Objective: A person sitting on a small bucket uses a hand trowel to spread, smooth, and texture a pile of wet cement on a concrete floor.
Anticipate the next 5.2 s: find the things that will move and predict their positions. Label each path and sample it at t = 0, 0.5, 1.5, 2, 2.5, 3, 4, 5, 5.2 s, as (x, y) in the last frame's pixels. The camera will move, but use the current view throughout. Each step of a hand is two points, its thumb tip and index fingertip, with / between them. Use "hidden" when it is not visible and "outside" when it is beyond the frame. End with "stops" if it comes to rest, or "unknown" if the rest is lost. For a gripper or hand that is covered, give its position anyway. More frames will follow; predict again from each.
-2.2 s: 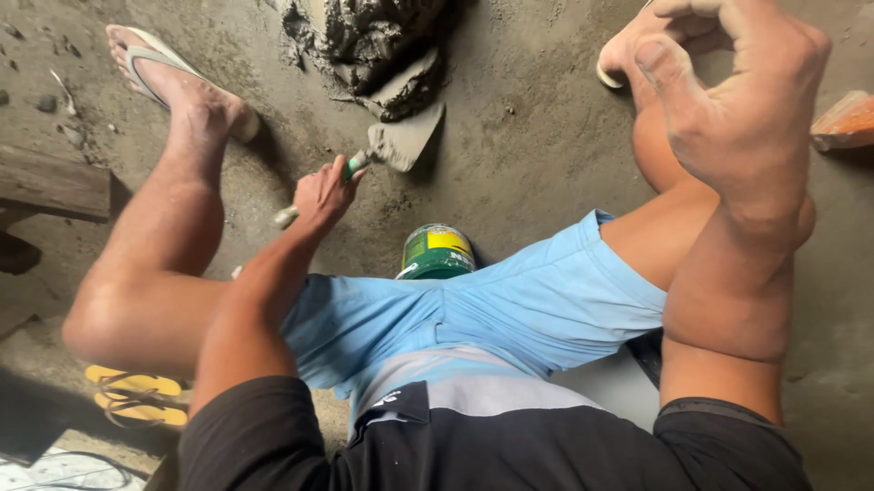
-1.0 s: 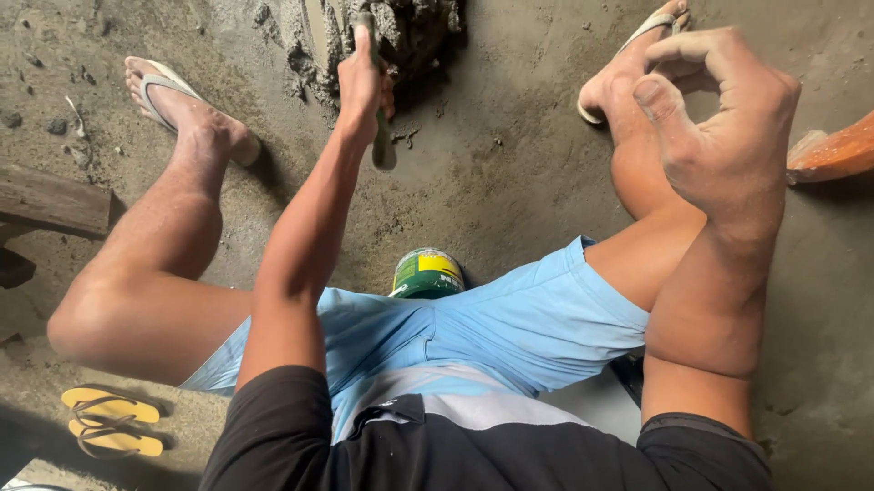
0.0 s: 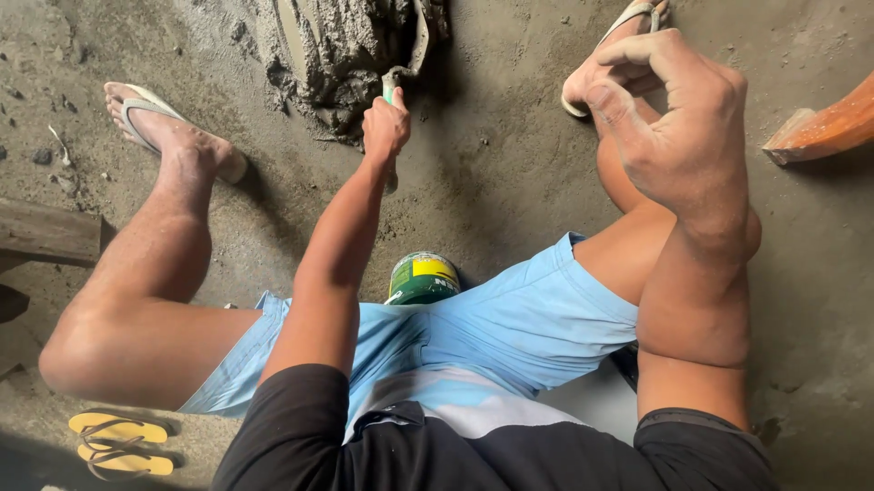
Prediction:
hand trowel with green handle: (397, 74) (445, 120) (431, 52) (402, 69) (396, 44) (425, 87) (459, 47) (337, 134) (335, 109)
left hand: (394, 87)/(394, 113) (447, 150)/(442, 162) (440, 88)/(434, 98) (392, 93)/(392, 120) (394, 56)/(406, 86) (419, 114)/(414, 127) (472, 82)/(456, 94) (323, 140)/(305, 173) (333, 113)/(319, 144)
right hand: (594, 69)/(606, 67) (609, 71)/(625, 69) (587, 84)/(595, 73) (582, 70)/(588, 72) (601, 85)/(609, 70) (599, 80)/(611, 70) (594, 92)/(605, 78) (581, 86)/(591, 88) (569, 87)/(579, 83)

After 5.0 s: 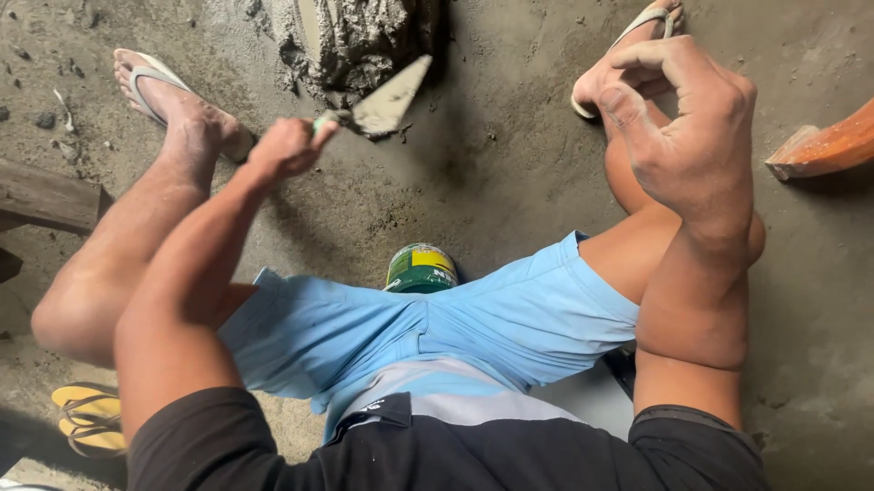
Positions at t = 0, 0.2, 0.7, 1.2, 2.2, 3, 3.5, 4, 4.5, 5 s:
hand trowel with green handle: (348, 117) (348, 93) (404, 137) (410, 99) (392, 107) (318, 114) (335, 167) (317, 86) (332, 78) (378, 63)
left hand: (334, 122)/(313, 154) (345, 97)/(329, 127) (395, 144)/(381, 170) (409, 119)/(395, 128) (379, 112)/(377, 148) (314, 114)/(287, 144) (326, 170)/(299, 174) (301, 88)/(268, 117) (326, 54)/(350, 94) (351, 83)/(358, 137)
right hand: (607, 70)/(616, 74) (594, 72)/(605, 68) (600, 77)/(609, 69) (628, 78)/(634, 61) (635, 82)/(641, 68) (583, 67)/(591, 51) (602, 68)/(602, 52) (612, 66)/(613, 52) (445, 127)/(454, 132) (397, 109)/(399, 142)

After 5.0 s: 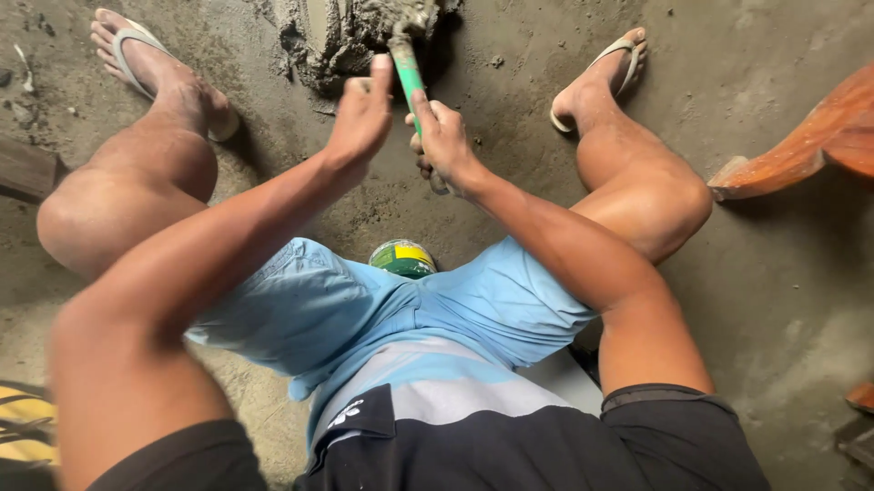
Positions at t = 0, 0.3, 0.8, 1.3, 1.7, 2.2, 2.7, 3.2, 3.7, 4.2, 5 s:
hand trowel with green handle: (403, 45) (445, 48) (466, 44) (400, 29) (409, 78) (364, 24) outside (422, 59) (345, 87) (386, 84) (342, 53)
left hand: (382, 57)/(383, 109) (452, 187)/(418, 197) (428, 246)/(395, 235) (432, 251)/(404, 244) (438, 248)/(417, 245) (417, 215)/(414, 219) (416, 213)/(418, 222) (434, 250)/(432, 235) (428, 244)/(409, 247) (404, 235)/(387, 243) (386, 243)/(368, 251)
right hand: (417, 90)/(411, 124) (441, 99)/(452, 120) (456, 95)/(466, 111) (411, 115)/(435, 85) (457, 150)/(469, 125) (396, 78)/(406, 66) (475, 73)/(485, 48) (460, 111)/(468, 104) (367, 144)/(383, 156) (392, 127)/(397, 147) (352, 91)/(353, 118)

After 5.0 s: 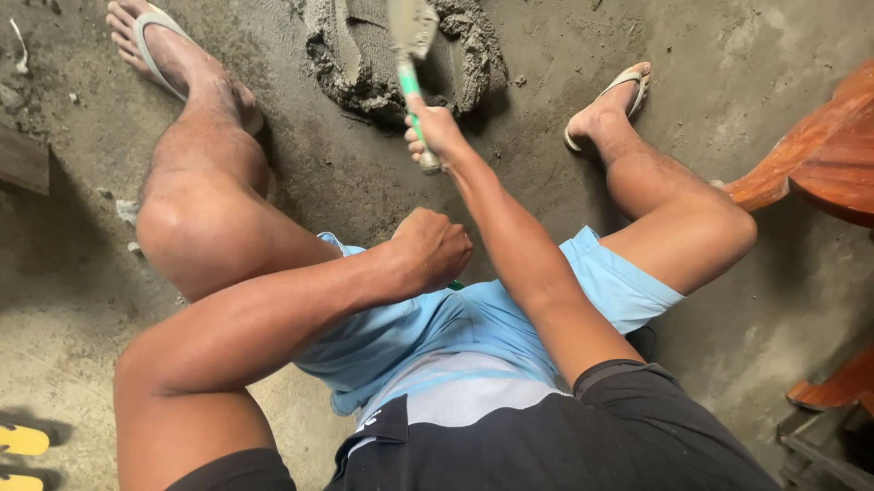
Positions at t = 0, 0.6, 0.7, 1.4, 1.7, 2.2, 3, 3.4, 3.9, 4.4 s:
hand trowel with green handle: (407, 59) (487, 90) (463, 96) (507, 55) (423, 81) (357, 98) (381, 88) (444, 92) (366, 50) (457, 53)
left hand: (454, 251)/(434, 259) (451, 263)/(430, 272) (448, 262)/(428, 272) (451, 270)/(435, 277) (449, 276)/(437, 282) (458, 281)/(442, 285) (451, 285)/(443, 286) (460, 287)/(460, 277) (458, 290)/(455, 282) (461, 277)/(453, 278)
right hand: (412, 98)/(409, 125) (455, 141)/(465, 153) (451, 161)/(462, 151) (473, 121)/(483, 121) (429, 155)/(433, 145) (363, 171)/(372, 174) (379, 132)/(395, 141) (436, 139)/(450, 149) (368, 105)/(388, 113) (439, 97)/(454, 109)

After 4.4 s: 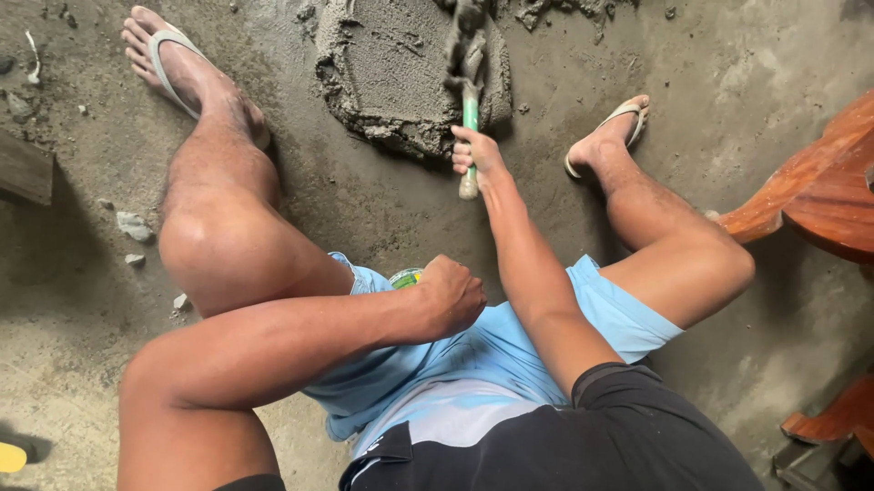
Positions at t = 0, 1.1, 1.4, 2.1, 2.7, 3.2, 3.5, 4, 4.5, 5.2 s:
hand trowel with green handle: (470, 85) (481, 137) (509, 128) (482, 147) (518, 114) (445, 134) (535, 126) (437, 149) (468, 63) (463, 140)
left hand: (467, 305)/(459, 305) (463, 294)/(444, 299) (471, 317)/(450, 310) (480, 301)/(453, 285) (464, 299)/(450, 293) (461, 287)/(445, 289) (461, 290)/(446, 295) (459, 293)/(448, 298) (462, 304)/(453, 310) (467, 310)/(457, 315)
right hand: (450, 126)/(465, 138) (464, 180)/(474, 188) (480, 172)/(489, 180) (469, 194)/(479, 200) (497, 157)/(511, 166) (441, 184)/(457, 191) (513, 161)/(523, 174) (435, 198)/(442, 204) (445, 107)/(450, 113) (455, 190)/(462, 198)

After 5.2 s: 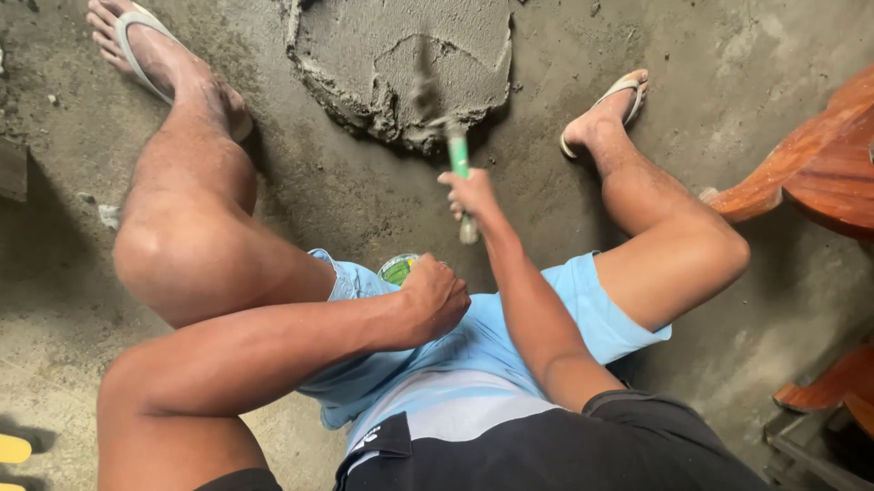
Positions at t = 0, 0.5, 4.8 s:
hand trowel with green handle: (448, 124) (411, 144) (413, 87)
left hand: (454, 301)/(445, 305) (454, 301)/(445, 304) (313, 457)/(321, 475)
right hand: (441, 176)/(449, 184) (416, 196)/(422, 200) (413, 148)/(435, 163)

